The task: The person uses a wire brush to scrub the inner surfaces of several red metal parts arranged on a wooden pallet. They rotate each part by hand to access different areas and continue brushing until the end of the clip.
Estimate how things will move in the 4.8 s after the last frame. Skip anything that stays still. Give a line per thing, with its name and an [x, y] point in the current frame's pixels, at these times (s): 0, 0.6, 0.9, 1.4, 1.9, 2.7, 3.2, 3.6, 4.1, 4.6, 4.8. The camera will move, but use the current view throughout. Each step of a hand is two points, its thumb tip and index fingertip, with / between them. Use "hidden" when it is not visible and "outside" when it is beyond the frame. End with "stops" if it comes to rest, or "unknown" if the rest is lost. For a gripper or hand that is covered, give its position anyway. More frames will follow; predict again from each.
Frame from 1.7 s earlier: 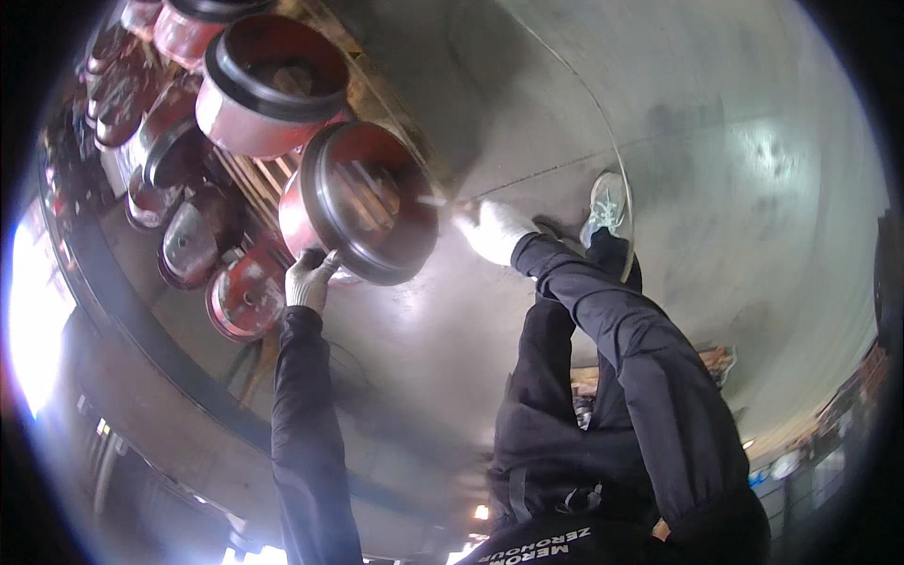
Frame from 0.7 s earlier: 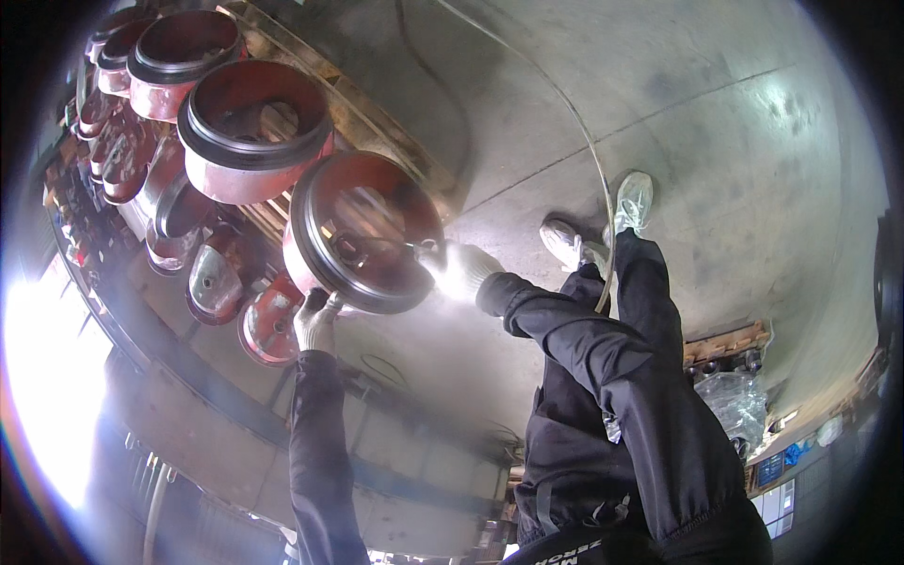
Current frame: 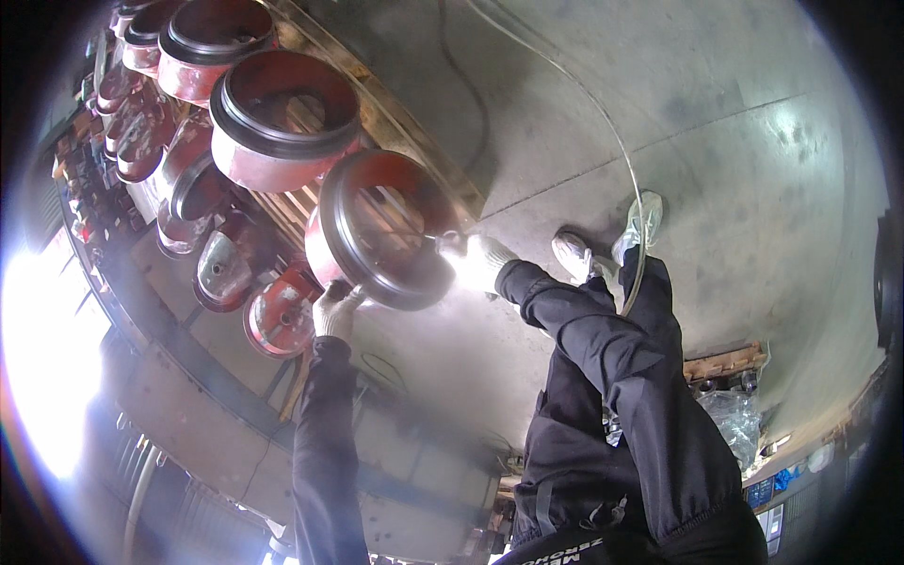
metal cleaning wand with air hose: [449, 240] [448, 236] [445, 236] [451, 233] [464, 234] [472, 242] [472, 248] [472, 248] [475, 257] stops
right hand: [443, 251]/[446, 246] [447, 246]/[459, 255] [436, 240]/[445, 244] [443, 241]/[452, 243] [460, 238]/[456, 245] [464, 247]/[461, 254] [460, 255]/[462, 264] [460, 253]/[459, 265] [467, 261]/[471, 268] stops

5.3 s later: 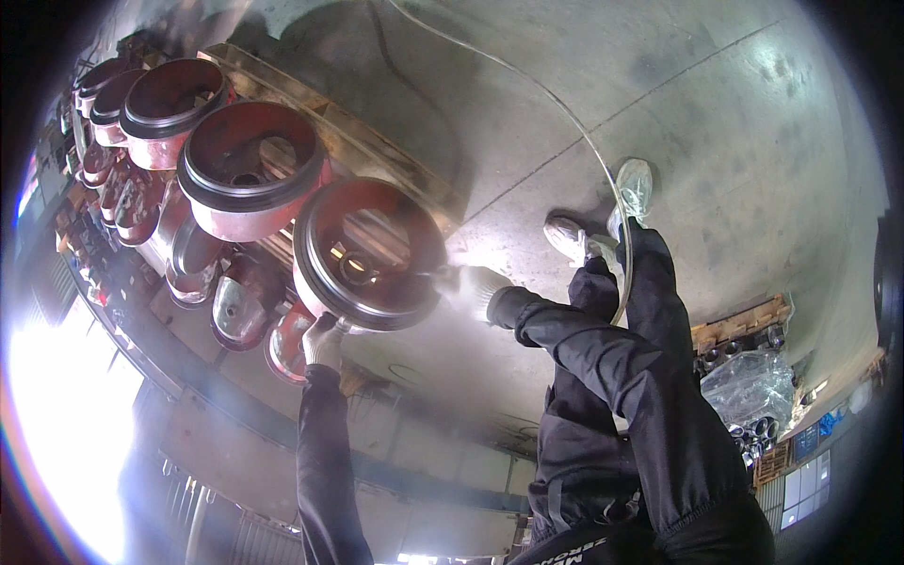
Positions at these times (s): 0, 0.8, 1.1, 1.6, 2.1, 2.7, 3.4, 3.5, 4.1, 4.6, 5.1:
metal cleaning wand with air hose: [444, 275] [436, 275] [431, 274] [428, 268] [420, 261] [424, 262] [485, 234] [496, 202] [636, 146] hidden hidden
left hand: [348, 319]/[345, 318] [342, 319]/[339, 307] [344, 321]/[341, 312] [345, 317]/[344, 318] [344, 317]/[343, 320] [350, 310]/[348, 311] [366, 283]/[328, 296] [406, 311]/[380, 303] [554, 457]/[536, 452] [481, 469]/[476, 465] [442, 465]/[443, 461]
right hand: [435, 281]/[444, 282] [434, 279]/[440, 278] [428, 275]/[442, 280] [434, 282]/[436, 283] [418, 272]/[433, 277] [427, 275]/[433, 270] [484, 242]/[512, 234] [499, 220]/[534, 231] [663, 225]/[688, 165] unknown

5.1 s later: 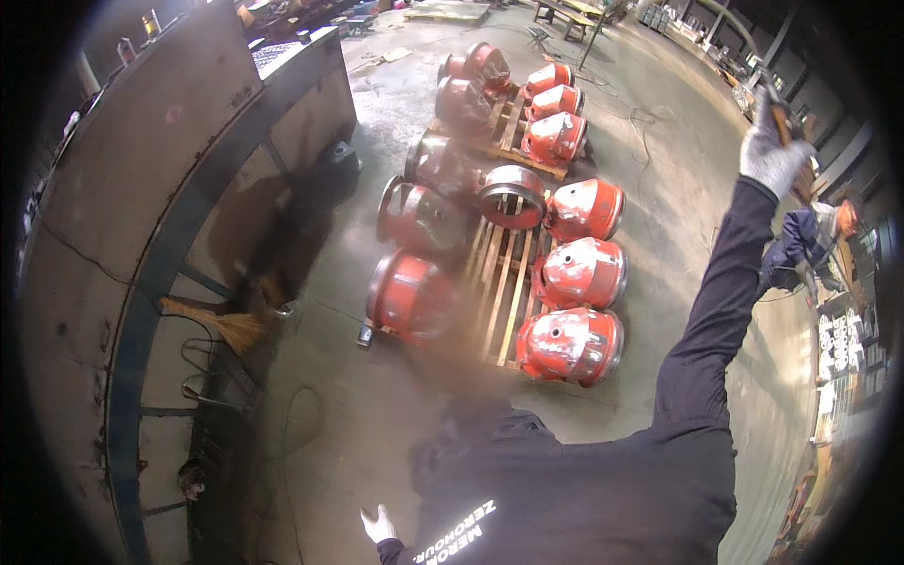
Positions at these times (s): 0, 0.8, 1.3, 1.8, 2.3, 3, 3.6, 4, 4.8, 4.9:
metal cleaning wand with air hose: [784, 124] [588, 146] [481, 185] [441, 185] [444, 102] [466, 215] [485, 229] [487, 219] [493, 206] [493, 207]
left hand: [382, 507]/[361, 508] [206, 266]/[199, 255] [315, 157]/[322, 142] [401, 116]/[415, 110] [481, 52]/[491, 50] [496, 155]/[513, 152] [511, 186]/[521, 185] [509, 180]/[521, 180] stops
right hand: [816, 152]/[774, 101] [628, 174]/[606, 150] [500, 197]/[496, 184] [445, 195]/[452, 188] [447, 107]/[453, 106] [465, 211]/[464, 208] [489, 225]/[480, 225] [489, 216]/[482, 215] [493, 205]/[484, 201] [495, 207]/[487, 203]

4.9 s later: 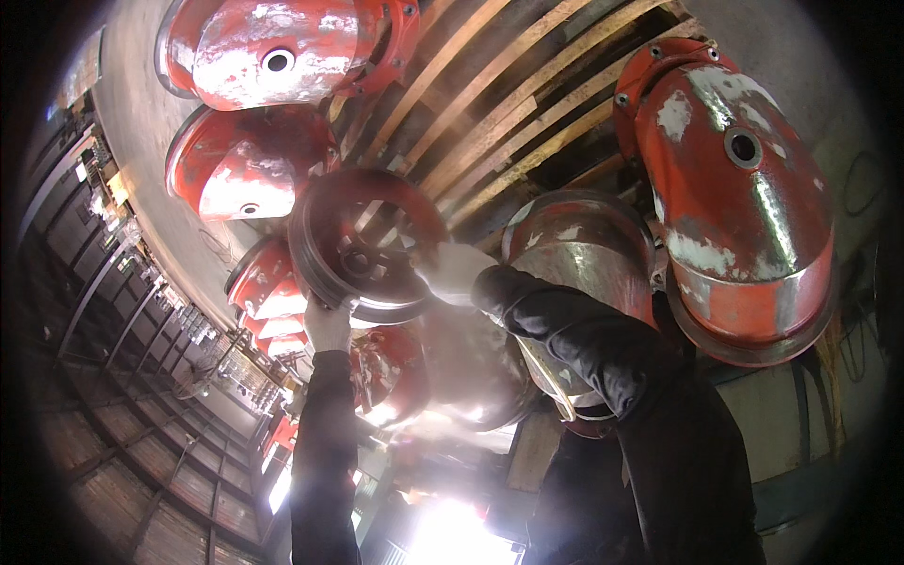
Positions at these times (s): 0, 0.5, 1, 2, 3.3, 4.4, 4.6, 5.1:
metal cleaning wand with air hose: [420, 253] [415, 245] [428, 261] [438, 271] [450, 257] [440, 243] [440, 241] [431, 238]
right hand: [413, 257]/[427, 266] [406, 256]/[423, 259] [420, 263]/[433, 278] [433, 276]/[443, 284] [446, 268]/[451, 260] [438, 256]/[441, 246] [433, 249]/[445, 255] [428, 248]/[432, 245]

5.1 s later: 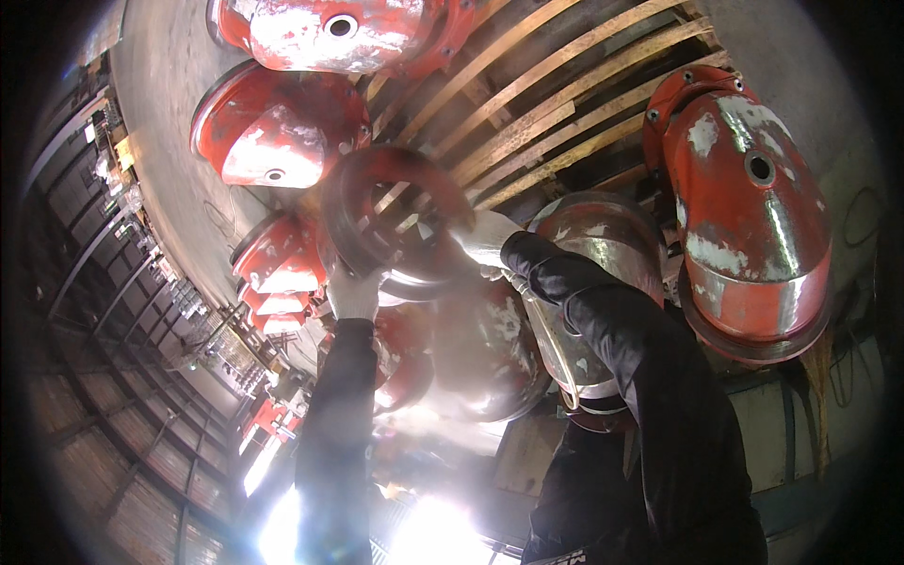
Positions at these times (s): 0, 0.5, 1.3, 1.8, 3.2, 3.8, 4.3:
metal cleaning wand with air hose: [459, 223] [457, 221] [449, 218] [440, 228] [677, 452] [707, 541] [559, 498]
left hand: [388, 269]/[361, 251] [386, 267]/[361, 251] [382, 270]/[358, 252] [382, 273]/[357, 254] [479, 363]/[445, 309] [450, 471]/[452, 464] [414, 444]/[406, 430]
right hand: [456, 232]/[459, 231] [448, 225]/[463, 233] [446, 229]/[462, 235] [451, 246]/[449, 239] [697, 469]/[694, 417] [706, 548]/[710, 537] [562, 503]/[554, 495]

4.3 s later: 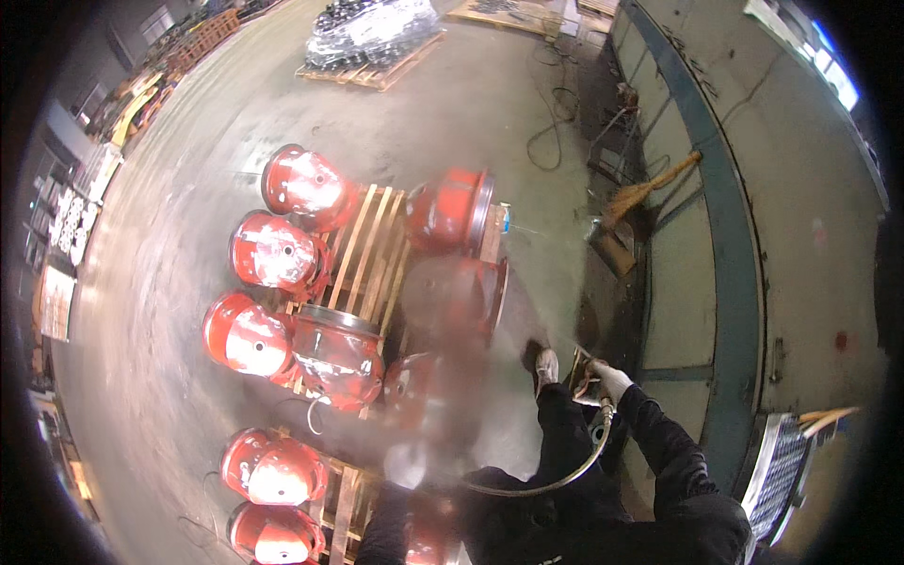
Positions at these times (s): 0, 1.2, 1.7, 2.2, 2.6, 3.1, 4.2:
metal cleaning wand with air hose: [586, 367] [547, 437] [495, 443] [483, 427] stops
left hand: [423, 441]/[416, 455] [459, 413]/[427, 389] [453, 409]/[439, 397] stops
right hand: [592, 364]/[584, 375] [552, 438]/[546, 440] [495, 445]/[492, 445] [484, 427]/[479, 437] [487, 425]/[480, 435] [481, 429]/[474, 433] [480, 424]/[476, 424]

